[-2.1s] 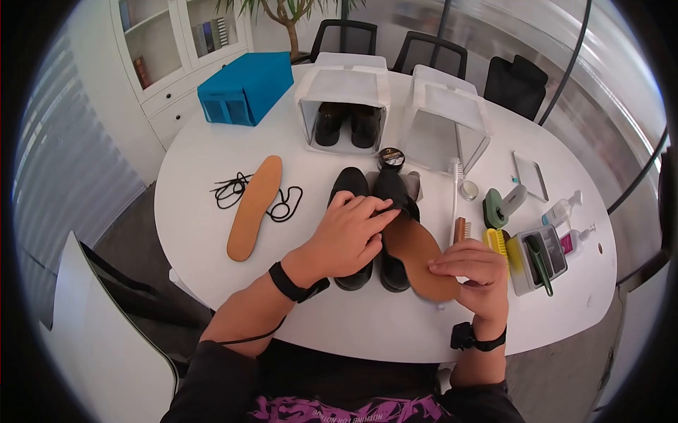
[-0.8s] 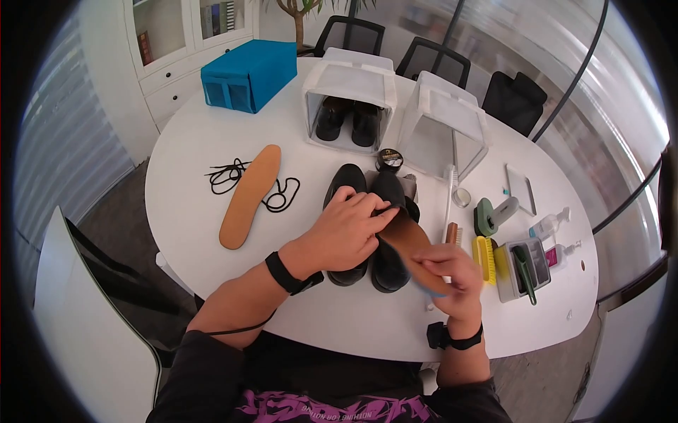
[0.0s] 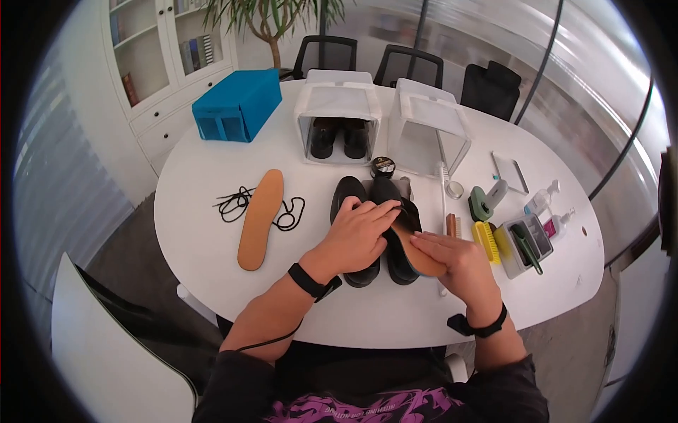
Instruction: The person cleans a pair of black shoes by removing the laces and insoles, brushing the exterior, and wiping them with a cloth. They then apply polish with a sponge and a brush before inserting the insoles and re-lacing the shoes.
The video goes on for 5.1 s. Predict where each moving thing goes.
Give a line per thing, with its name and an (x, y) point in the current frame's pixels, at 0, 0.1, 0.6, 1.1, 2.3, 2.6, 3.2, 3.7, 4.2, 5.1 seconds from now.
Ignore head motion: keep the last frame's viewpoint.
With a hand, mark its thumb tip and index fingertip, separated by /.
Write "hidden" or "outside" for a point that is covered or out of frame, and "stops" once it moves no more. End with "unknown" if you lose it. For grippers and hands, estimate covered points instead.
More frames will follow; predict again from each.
tan insole with blue underside: (413, 245) (408, 235) (409, 241) (410, 237) (409, 231) stops
tan insole with blue underside: (261, 218) (261, 218) (261, 218) (261, 218) (261, 218) (261, 218) (261, 218) (271, 209) (309, 223) (411, 262)
black leather shoe: (395, 227) (403, 228) (412, 229) (421, 231) (427, 232) (423, 228) (404, 217) stops
left hand: (378, 239)/(397, 213) (378, 239)/(396, 214) (378, 237)/(398, 212) (378, 237)/(397, 214) (380, 238)/(398, 214) (379, 237)/(397, 212) (325, 190)/(332, 173) (265, 201)/(244, 194) (294, 180)/(310, 175) (352, 215)/(355, 203)
right hand: (436, 259)/(415, 239) (433, 253)/(412, 236) (429, 272)/(419, 263) (430, 261)/(424, 259) (442, 253)/(431, 255) (432, 254)/(428, 258) (466, 216)/(449, 209) (467, 225)/(462, 227) (438, 239)/(433, 218) (404, 261)/(416, 252)

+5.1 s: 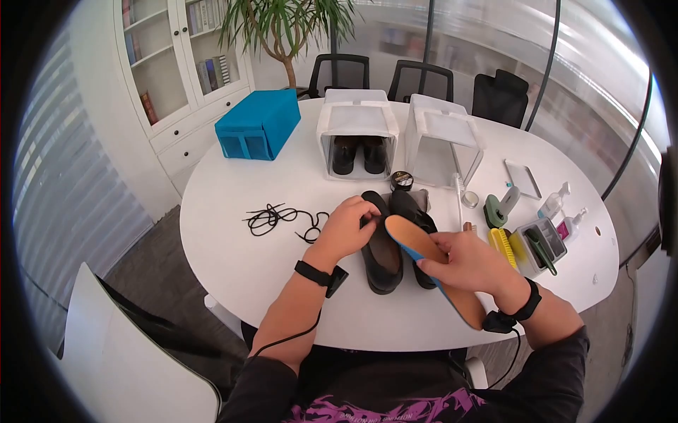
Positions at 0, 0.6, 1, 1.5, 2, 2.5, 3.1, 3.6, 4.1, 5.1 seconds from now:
tan insole with blue underside: (432, 264) (420, 276) (407, 259) (405, 252) (387, 246) (398, 255) (392, 250) (389, 250) (382, 245) (390, 261)
black leather shoe: (415, 220) (415, 220) (415, 220) (415, 220) (415, 220) (415, 220) (415, 220) (415, 220) (415, 220) (417, 235)
black leather shoe: (380, 242) (376, 261) (379, 259) (379, 257) (375, 254) (382, 257) (382, 255) (382, 254) (379, 254) (386, 252)
left hand: (376, 226)/(378, 215) (379, 227)/(372, 226) (376, 224)/(368, 224) (377, 226)/(370, 226) (378, 227)/(371, 226) (378, 226)/(370, 227) (378, 225)/(371, 226) (378, 225)/(371, 225) (378, 225)/(371, 224) (383, 225)/(385, 225)
right hand: (426, 265)/(436, 256) (386, 265)/(410, 252) (419, 296)/(443, 265) (414, 279)/(421, 264) (384, 270)/(405, 263) (429, 274)/(430, 274) (420, 273)/(415, 271) (421, 269)/(422, 268) (408, 269)/(405, 270) (424, 279)/(428, 270)

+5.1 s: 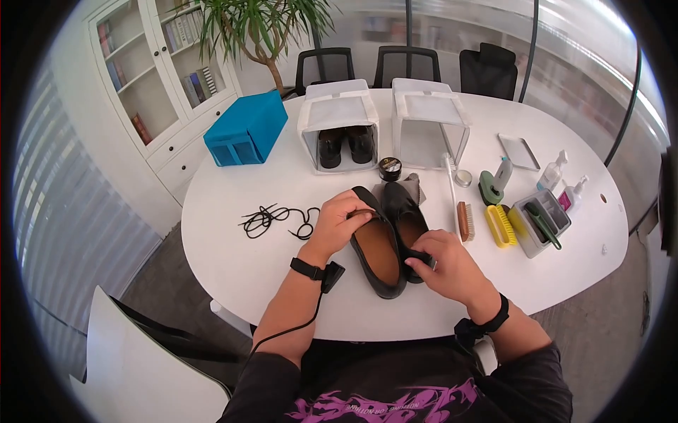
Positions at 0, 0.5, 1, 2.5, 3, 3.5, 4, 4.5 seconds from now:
tan insole with blue underside: (410, 231) (406, 245) (405, 258) stops
tan insole with blue underside: (377, 251) (371, 260) (370, 265) (370, 266) (371, 265) (374, 267) (379, 274) hidden
black leather shoe: (406, 221) (411, 231) (409, 242) stops
black leather shoe: (374, 241) (371, 250) (372, 251) (371, 250) (370, 250) (376, 250) (379, 248) (362, 217)
wooden shoe brush: (465, 221) (465, 221) (468, 209) (468, 175) (463, 174) (460, 170) (445, 192) (406, 230)
left hand: (367, 215)/(369, 214) (371, 227)/(381, 226) (369, 236)/(381, 228) (371, 233)/(381, 226) (370, 233)/(380, 226) (382, 230)/(374, 227) (389, 226)/(396, 233) (352, 195)/(374, 194)
right hand: (413, 265)/(416, 256) (404, 284)/(409, 277) (456, 222)/(461, 220) (465, 181)/(476, 176) (463, 176)/(474, 173) (473, 166)/(450, 167) (458, 186)/(429, 189) (420, 223)/(408, 214)

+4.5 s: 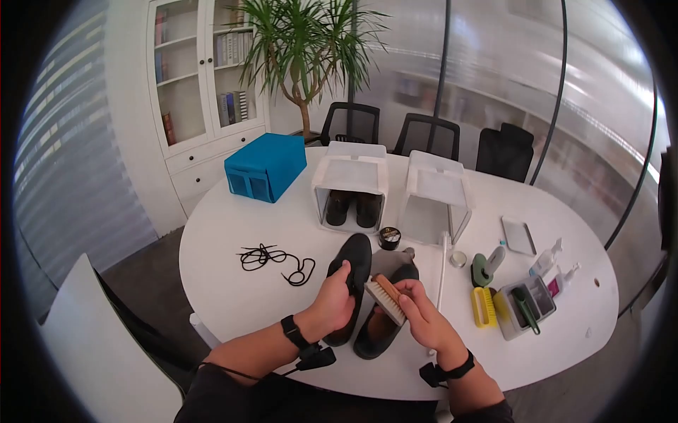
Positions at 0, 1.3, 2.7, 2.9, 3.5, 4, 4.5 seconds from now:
black leather shoe: (351, 279) (366, 268) (369, 270) (365, 269) (366, 274) (357, 270) (353, 265)
wooden shoe brush: (387, 299) (410, 259) (389, 279) (393, 271) (413, 268) (384, 280) (349, 305)
left hand: (347, 258)/(367, 261) (355, 298)/(370, 276) (336, 302)/(358, 265) (345, 300)/(359, 267) (351, 303)/(364, 273) (347, 302)/(359, 270) (340, 286)/(351, 269)
right hand: (402, 296)/(393, 285) (403, 278)/(412, 251) (386, 301)/(396, 275) (387, 293)/(401, 269) (399, 283)/(421, 269) (385, 291)/(405, 276) (362, 317)/(364, 301)

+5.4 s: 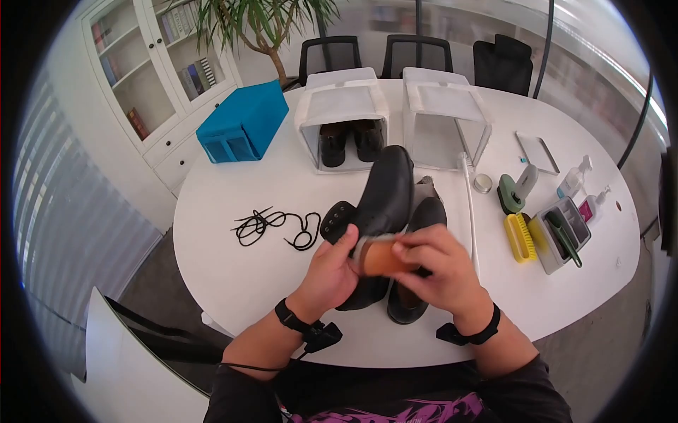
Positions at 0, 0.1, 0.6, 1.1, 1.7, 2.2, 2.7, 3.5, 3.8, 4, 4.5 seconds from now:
black leather shoe: (376, 220) (376, 220) (379, 225) (335, 206) (317, 203) (320, 195) (374, 215) (367, 238) (365, 237) (353, 247) (343, 238)
wooden shoe brush: (385, 257) (376, 270) (399, 235) (386, 237) (359, 281) (376, 258) (440, 202) (421, 204) (422, 191) (379, 211) (381, 197)
left hand: (351, 226)/(375, 218) (349, 223)/(378, 221) (370, 244)/(383, 244) (302, 213)/(330, 194) (274, 207)/(294, 187) (298, 207)/(316, 187) (376, 270)/(388, 249) (360, 224)/(387, 215) (383, 244)/(398, 254) (390, 252)/(398, 261) (380, 249)/(384, 261)
right hand: (403, 268)/(404, 247) (396, 280)/(392, 262) (398, 260)/(412, 233) (385, 270)/(394, 241) (379, 291)/(372, 278) (397, 273)/(388, 258) (433, 232)/(453, 203) (426, 223)/(429, 196) (424, 212)/(426, 181) (391, 229)/(385, 198) (400, 221)/(388, 194)

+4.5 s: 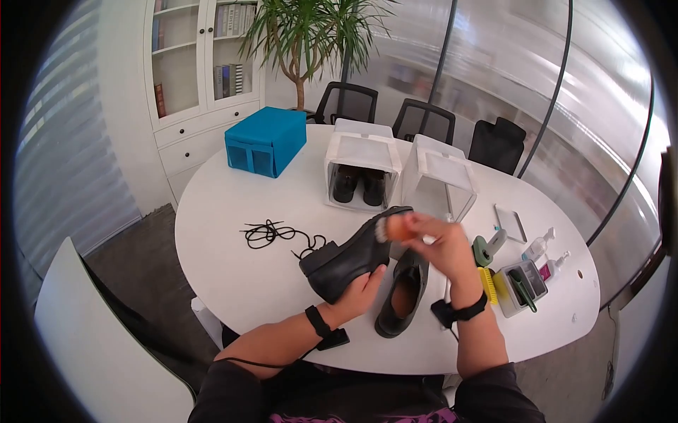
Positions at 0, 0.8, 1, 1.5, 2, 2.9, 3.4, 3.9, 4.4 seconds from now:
black leather shoe: (353, 257) (356, 261) (365, 247) (350, 245) (356, 234) (347, 241) (361, 236) (376, 227) (384, 237)
wooden shoe brush: (397, 227) (397, 222) (326, 278) (387, 231) (388, 247) (361, 249) (345, 275) (398, 239) (368, 276)
left hand: (381, 270)/(380, 281) (384, 270)/(381, 273) (380, 278)/(373, 285) (378, 265)/(371, 276) (362, 269)/(365, 263) (364, 272)/(369, 262) (374, 267)/(381, 258) (356, 248)/(367, 234) (342, 248)/(354, 252)
right hand: (407, 247)/(404, 226) (406, 244)/(403, 223) (363, 286)/(346, 268) (394, 253)/(395, 233) (399, 262)/(399, 246) (390, 268)/(377, 251) (377, 284)/(365, 268) (414, 255)/(414, 240) (395, 284)/(386, 276)

